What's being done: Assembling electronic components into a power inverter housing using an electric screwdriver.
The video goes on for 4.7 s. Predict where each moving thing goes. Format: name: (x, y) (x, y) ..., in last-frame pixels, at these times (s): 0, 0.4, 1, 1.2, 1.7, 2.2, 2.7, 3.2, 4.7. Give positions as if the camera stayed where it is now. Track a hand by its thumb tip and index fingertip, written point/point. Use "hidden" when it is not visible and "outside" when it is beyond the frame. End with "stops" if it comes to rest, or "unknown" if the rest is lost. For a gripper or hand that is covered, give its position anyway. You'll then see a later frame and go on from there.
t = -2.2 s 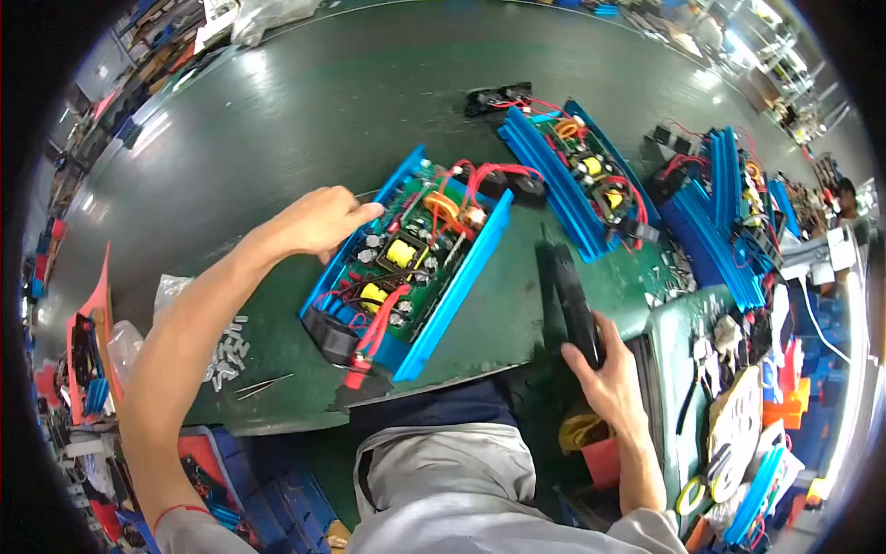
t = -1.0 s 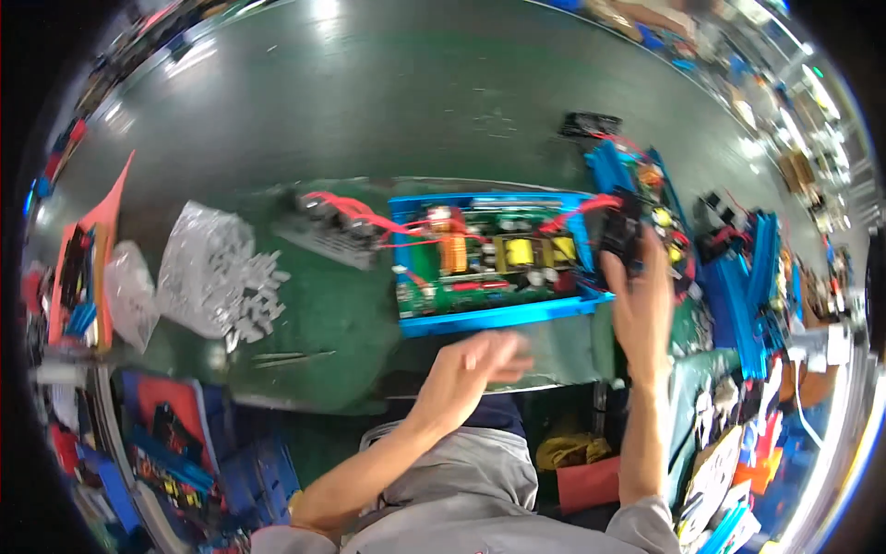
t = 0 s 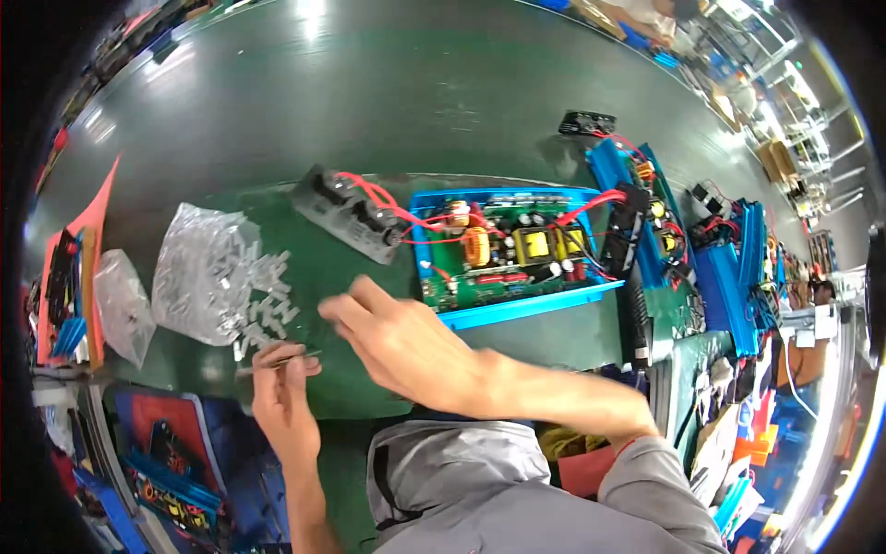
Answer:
black electric screwdriver: (635, 316) (635, 316) (633, 308) (621, 329) (535, 388) (547, 379) (543, 421) (549, 426) (542, 419)
metal tweezers: (280, 363) (464, 329) (498, 303) (502, 280) (507, 259) (506, 248) (525, 330) (529, 332) (549, 364)
small metal clamp strip: hidden (533, 352) (544, 307) hidden hidden hidden (554, 312) (560, 308) hidden
left hand: (290, 360)/(295, 349) (476, 333)/(467, 317) (508, 308)/(502, 299) (516, 283)/(519, 274) (523, 264)/(522, 250) (522, 260)/(522, 246) (525, 326)/(538, 313) (533, 328)/(546, 309) (529, 343)/(544, 316)
right hand: (351, 334)/(333, 311) (542, 351)/(534, 345) (630, 332)/(650, 313) (613, 363)/(639, 333) (526, 445)/(531, 407) (569, 404)/(528, 406) (576, 429)/(525, 448) stops

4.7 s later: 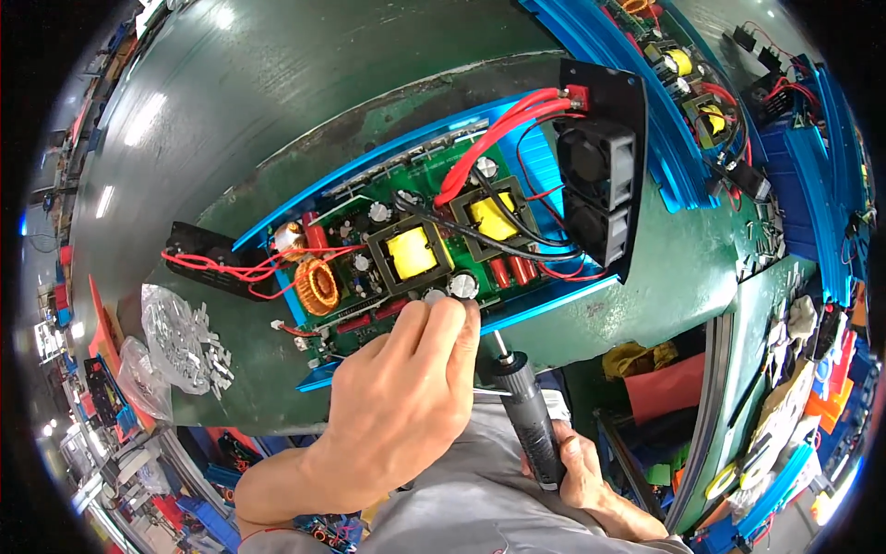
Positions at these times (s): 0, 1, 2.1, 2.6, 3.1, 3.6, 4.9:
black electric screwdriver: (527, 415) (571, 380) (488, 400) (489, 403) (510, 417) (516, 424) (506, 397)
metal tweezers: (478, 392) (278, 363) stops
left hand: (454, 352)/(468, 309) (262, 339)/(247, 323) (348, 295)/(353, 266) (399, 281)/(404, 271) (419, 315)/(417, 305) (408, 370)/(436, 327) (192, 356)/(188, 342)
right hand: (575, 440)/(520, 442) (605, 408)/(559, 386) (537, 430)/(505, 405) (542, 423)/(489, 424) (556, 416)/(477, 437) (564, 420)/(489, 453) (546, 438)/(516, 416)

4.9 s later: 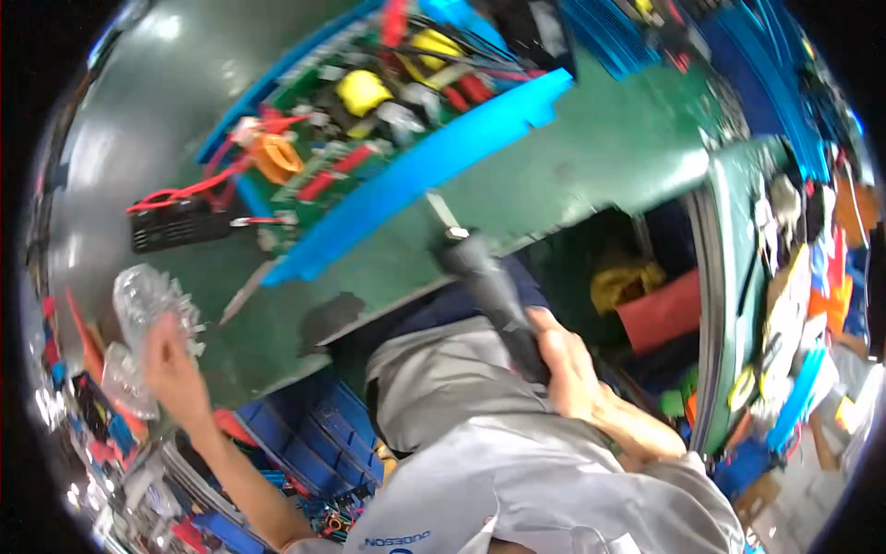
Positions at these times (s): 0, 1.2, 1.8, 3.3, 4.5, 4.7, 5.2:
blue inverter housing with circuit board: (374, 125) (374, 125) (374, 125) (374, 125) (374, 125) (374, 125) (312, 58)
black electric screwdriver: (496, 302) (478, 328) (483, 331) (444, 328) (456, 342) (457, 344) (478, 323)
left hand: (168, 326)/(164, 315) (343, 208)/(339, 196) (339, 248)/(357, 201) (262, 211)/(261, 178) (301, 261)/(324, 225) (335, 267)/(330, 231) (212, 159)/(191, 146)
right hand: (547, 333)/(510, 328) (527, 317)/(462, 354) (537, 320)/(466, 356) (487, 341)/(459, 319) (504, 329)/(444, 367) (502, 335)/(447, 368) (533, 337)/(494, 340)

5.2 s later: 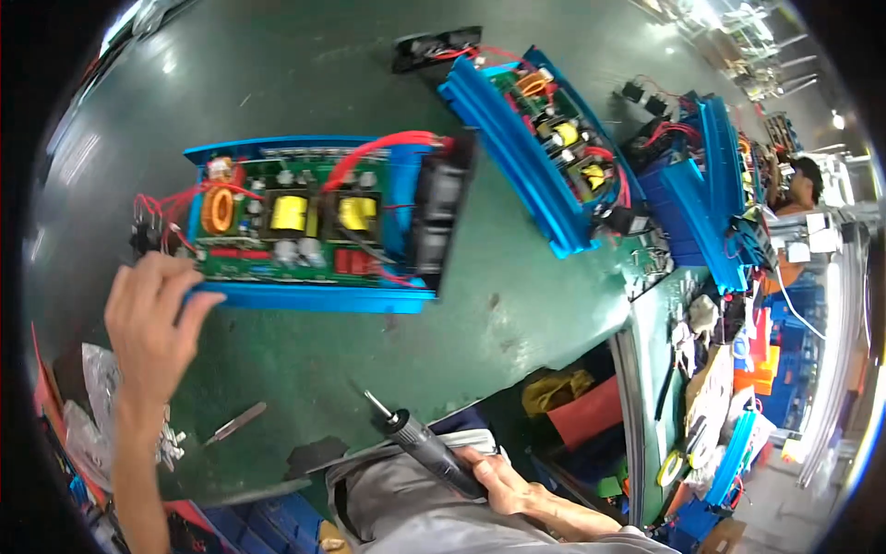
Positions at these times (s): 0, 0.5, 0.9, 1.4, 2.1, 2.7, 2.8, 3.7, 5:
blue inverter housing with circuit board: (305, 222) (61, 251) stops
blue inverter housing with circuit board: (543, 145) (543, 145) (557, 146) (544, 161) (412, 274) (345, 291) (345, 289) (333, 295) (295, 305)
black electric screwdriver: (432, 453) (462, 431) (520, 428) (548, 413) (595, 329) (592, 262) stops
metal tweezers: (237, 422) (237, 422) (237, 422) (237, 422) (237, 422) (237, 422) (237, 422) (237, 422) (224, 457)
left hand: (204, 296)/(185, 280) (361, 129)/(342, 123) (556, 140)/(525, 182) (537, 159)/(500, 183) (348, 237)/(330, 221) (213, 299)/(189, 293) (247, 337)/(208, 318) (278, 401)/(232, 386) (221, 472)/(209, 462)
right hand: (478, 464)/(442, 461) (495, 449)/(457, 441) (552, 445)/(504, 442) (581, 440)/(529, 420) (581, 363)/(577, 357) (457, 313)/(450, 285) (429, 305)/(414, 279) (352, 278)/(317, 288) (354, 400)/(327, 389)

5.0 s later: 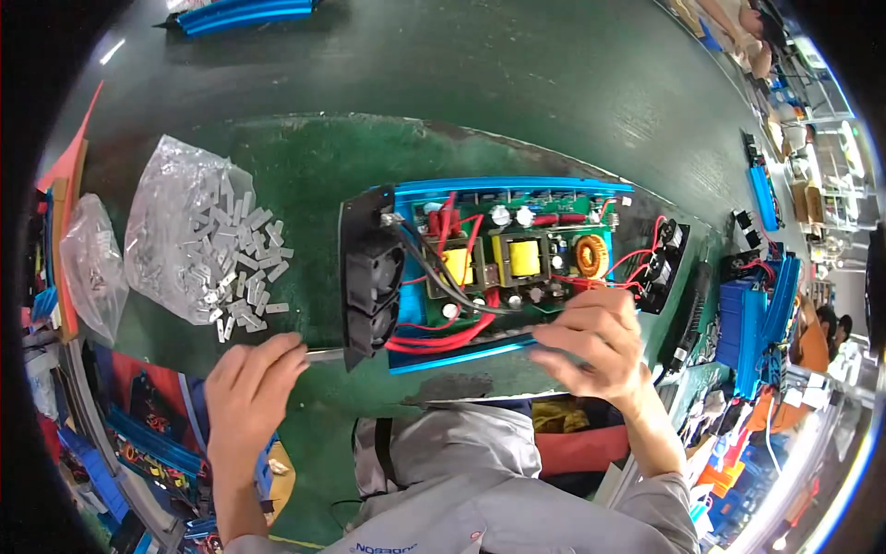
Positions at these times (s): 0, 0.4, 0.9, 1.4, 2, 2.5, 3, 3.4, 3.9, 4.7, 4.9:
black electric screwdriver: (688, 319) (688, 319) (688, 319) (688, 319) (688, 319) (688, 313) (591, 398) (502, 408) (507, 403) (525, 431) (523, 433)
metal tweezers: (318, 355) (294, 380) (273, 362) (282, 343) (488, 346) (469, 347) (479, 312) (480, 311) (489, 308) (497, 358) (496, 366)
small metal clamp strip: hidden hidden hidden hidden (548, 359) hidden hidden hidden hidden (554, 320) (554, 323)
left hand: (292, 369)/(294, 353) (308, 372)/(295, 356) (295, 351)/(289, 347) (265, 350)/(263, 328) (512, 364)/(501, 329) (483, 342)/(487, 338) (481, 303)/(487, 286) (484, 299)/(486, 278) (489, 297)/(492, 274) (508, 340)/(527, 328) (508, 344)/(527, 333)
right hand: (534, 350)/(540, 332) (374, 266)/(338, 240) (239, 246)/(235, 243) (442, 404)/(425, 394) (570, 365)/(563, 348) (674, 334)/(694, 324) (564, 448)/(569, 420) (497, 461)/(513, 420) (510, 449)/(518, 417) (564, 427)/(492, 464) (567, 433)/(489, 461)

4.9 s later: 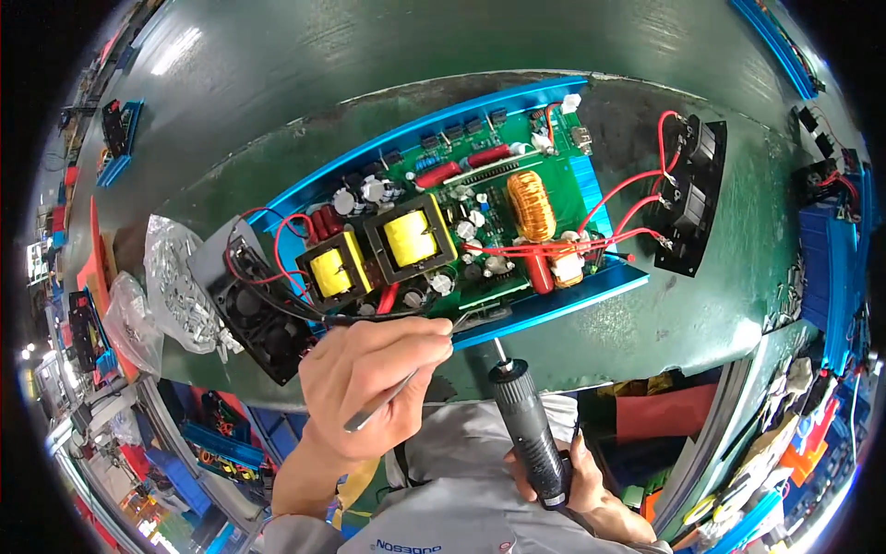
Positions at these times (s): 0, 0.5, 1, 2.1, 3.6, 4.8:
blue inverter housing with circuit board: (773, 44) (773, 44) (773, 44) (773, 44) (773, 44) outside
black electric screwdriver: (530, 432) (499, 436) (498, 428) (505, 435) (523, 434) (707, 308)
metal tweezers: (397, 384) (414, 396) (427, 405) hidden hidden hidden
left hand: (436, 347)/(431, 340) (337, 458)/(337, 415) (412, 364)/(403, 342) (296, 380)/(205, 351) (437, 366)/(437, 320) (199, 469)/(181, 433)
right hand: (582, 437)/(498, 458) (520, 472)/(498, 466) (530, 472)/(502, 458) (529, 472)/(490, 455) (572, 446)/(497, 455) (733, 39)/(732, 16)

